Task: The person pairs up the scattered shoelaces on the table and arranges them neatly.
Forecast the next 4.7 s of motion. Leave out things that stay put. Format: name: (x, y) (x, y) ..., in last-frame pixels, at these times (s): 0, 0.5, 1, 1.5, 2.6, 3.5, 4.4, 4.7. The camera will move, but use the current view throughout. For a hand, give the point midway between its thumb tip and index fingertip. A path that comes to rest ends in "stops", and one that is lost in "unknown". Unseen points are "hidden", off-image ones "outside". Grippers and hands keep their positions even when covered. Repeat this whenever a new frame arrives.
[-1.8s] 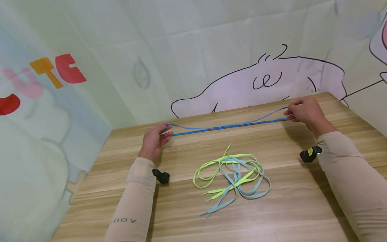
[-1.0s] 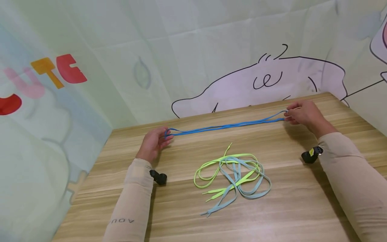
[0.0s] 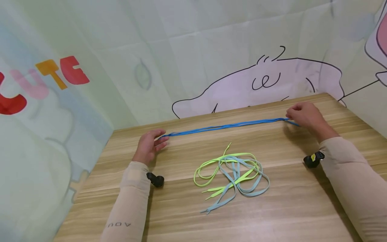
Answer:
neon green shoelace: (241, 154) (241, 154) (241, 154) (241, 154) (241, 154) (241, 154) (240, 161) (239, 165)
left hand: (156, 130) (163, 132) (169, 130) (178, 133) (193, 135) (198, 138) stops
right hand: (279, 113) (265, 118) (254, 121) (245, 127) (230, 143) (232, 150) (235, 162) (235, 168)

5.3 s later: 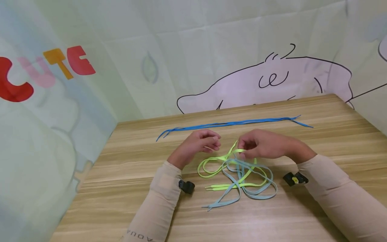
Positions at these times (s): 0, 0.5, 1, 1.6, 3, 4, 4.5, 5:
neon green shoelace: (241, 151) (238, 139) (237, 131) (238, 125) (238, 127) (239, 126) (239, 121) (235, 115)
left hand: (211, 138) (221, 146) (219, 147) (213, 141) (209, 150) (206, 144) (199, 137) (192, 125)
right hand: (233, 155) (230, 143) (234, 134) (237, 126) (242, 120) (252, 114) (257, 108) (256, 110)

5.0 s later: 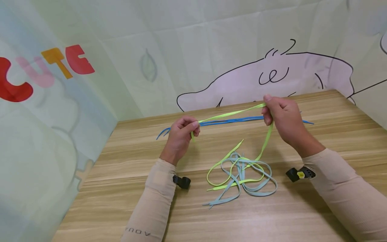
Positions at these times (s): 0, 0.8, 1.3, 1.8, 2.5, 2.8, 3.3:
left hand: (191, 123) (190, 120) (186, 118) (183, 119) (177, 119) (176, 119) (175, 121)
right hand: (256, 107) (257, 110) (256, 111) (265, 109) (278, 111) (281, 110) (281, 113)

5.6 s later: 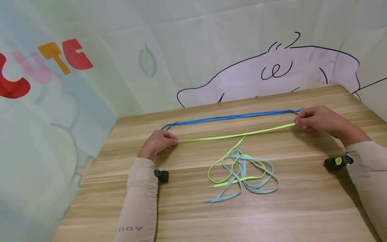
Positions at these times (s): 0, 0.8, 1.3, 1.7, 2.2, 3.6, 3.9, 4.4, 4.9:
left hand: (171, 141) (165, 143) (163, 141) (168, 134) (183, 137) (209, 164) (212, 158) (217, 157) (220, 148)
right hand: (285, 122) (290, 121) (295, 119) (296, 118) (295, 117) (282, 119) (273, 121) (257, 130) (249, 138)

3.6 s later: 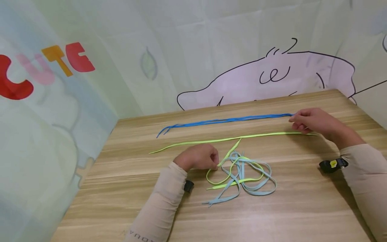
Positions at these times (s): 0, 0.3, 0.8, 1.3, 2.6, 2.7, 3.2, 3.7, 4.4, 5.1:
neon green shoelace: (230, 168) (231, 168) (233, 168) (233, 165) (232, 164) (231, 165) (224, 161) (218, 153) (217, 138) (223, 134)
left hand: (208, 166) (211, 160) (215, 159) (219, 149) (220, 144) (219, 143) (219, 146) (216, 140) (214, 139) (213, 138)
right hand: (280, 122) (271, 124) (256, 133) (247, 140) (235, 150) (237, 146) (244, 131) (251, 125) (261, 118) (270, 114)

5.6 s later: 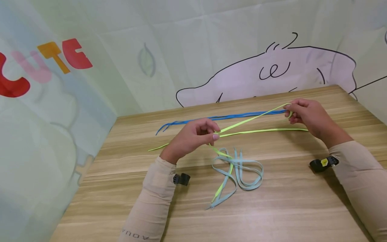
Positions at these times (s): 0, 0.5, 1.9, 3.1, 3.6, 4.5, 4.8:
neon green shoelace: (226, 129) (233, 125) (239, 108) (234, 112) (232, 113) (233, 119) (233, 122)
left hand: (211, 135) (210, 133) (180, 111) (167, 115) (165, 116) (165, 122) (164, 124)
right hand: (276, 109) (284, 104) (290, 101) (284, 104) (284, 107) (289, 110) (290, 112)

